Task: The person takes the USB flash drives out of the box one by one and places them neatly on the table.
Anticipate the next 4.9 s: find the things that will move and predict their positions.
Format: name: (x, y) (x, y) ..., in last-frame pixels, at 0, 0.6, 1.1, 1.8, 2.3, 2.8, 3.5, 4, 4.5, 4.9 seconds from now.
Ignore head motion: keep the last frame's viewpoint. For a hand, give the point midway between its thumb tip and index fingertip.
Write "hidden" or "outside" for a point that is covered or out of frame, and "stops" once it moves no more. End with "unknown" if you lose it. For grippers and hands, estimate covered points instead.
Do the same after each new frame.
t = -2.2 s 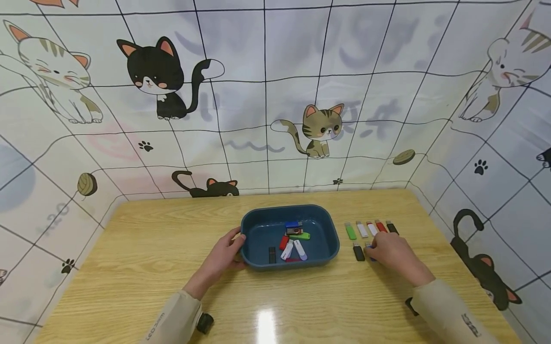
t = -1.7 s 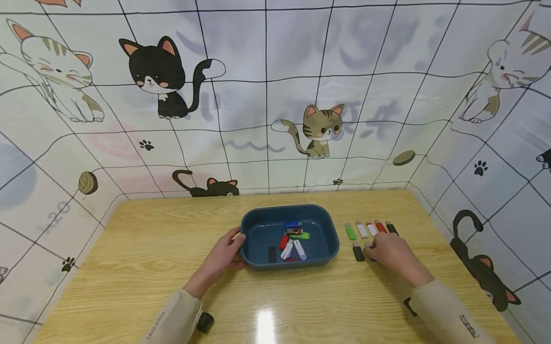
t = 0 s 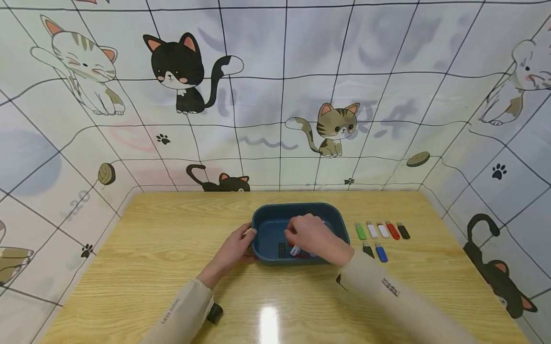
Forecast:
long black USB flash drive: (282, 250) hidden hidden hidden hidden hidden (302, 235) (352, 230) (390, 244) (394, 253)
right hand: (290, 236) (286, 247) (282, 247) (280, 248) (281, 248) (281, 245) (298, 224) (349, 221) (388, 235) (393, 244)

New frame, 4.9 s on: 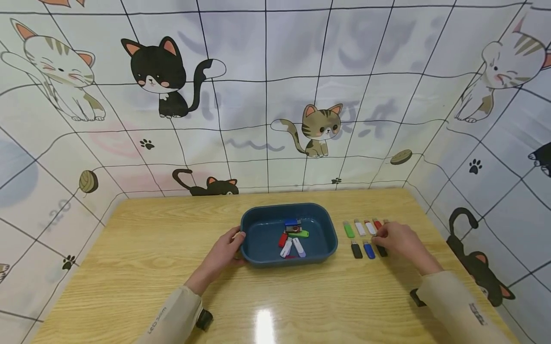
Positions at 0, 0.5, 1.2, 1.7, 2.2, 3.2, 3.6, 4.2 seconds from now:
right hand: (379, 241) (379, 246) (377, 227) (344, 215) (315, 220) (301, 250) (300, 248) (305, 244)

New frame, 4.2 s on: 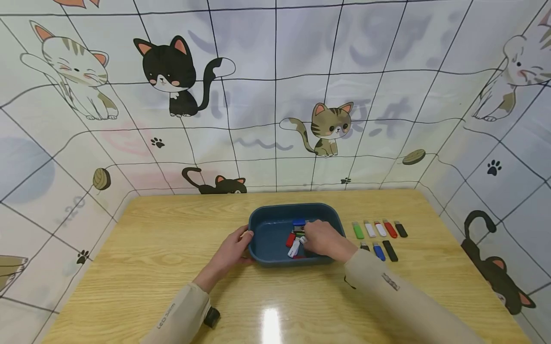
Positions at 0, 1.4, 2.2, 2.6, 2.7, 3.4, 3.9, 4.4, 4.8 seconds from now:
white and purple USB flash drive: (304, 242) (380, 226) (403, 250) stops
right hand: (313, 245) (383, 233) (408, 252) (407, 253) (407, 253) (406, 216) (386, 199) (345, 199) (316, 217)

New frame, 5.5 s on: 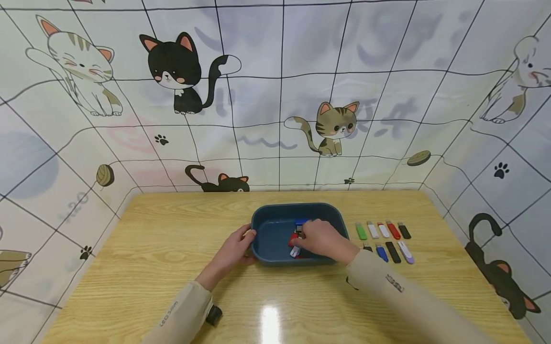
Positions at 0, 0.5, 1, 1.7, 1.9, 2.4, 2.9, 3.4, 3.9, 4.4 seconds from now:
white USB flash drive: (295, 250) (296, 250) (300, 242) (300, 242) (300, 241) (303, 240) (309, 235) (324, 228) (348, 228) (375, 228)
right hand: (304, 247) (299, 251) (307, 248) (308, 248) (309, 248) (311, 248) (312, 240) (328, 234) (351, 233) (378, 233)

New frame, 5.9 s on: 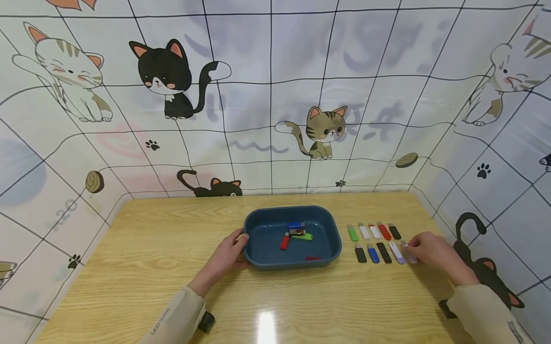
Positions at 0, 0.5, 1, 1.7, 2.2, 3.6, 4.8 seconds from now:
left hand: (252, 233) (252, 233) (252, 234) (252, 234) (252, 233) (303, 217) (305, 237)

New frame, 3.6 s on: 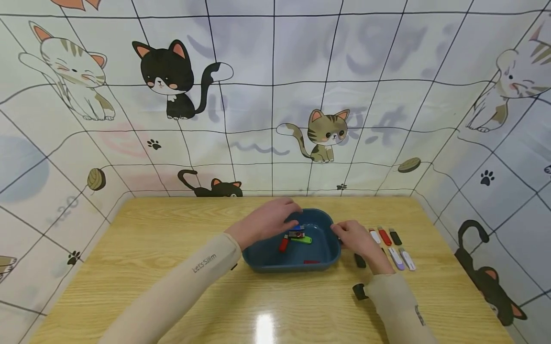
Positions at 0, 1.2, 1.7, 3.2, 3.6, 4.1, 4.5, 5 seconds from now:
dark brown USB flash drive: (296, 234) hidden hidden (259, 219) (240, 226) (220, 238) (213, 245) (206, 256)
left hand: (303, 220) (304, 240) (303, 238) (263, 225) (246, 231) (225, 239) (217, 247) (208, 255)

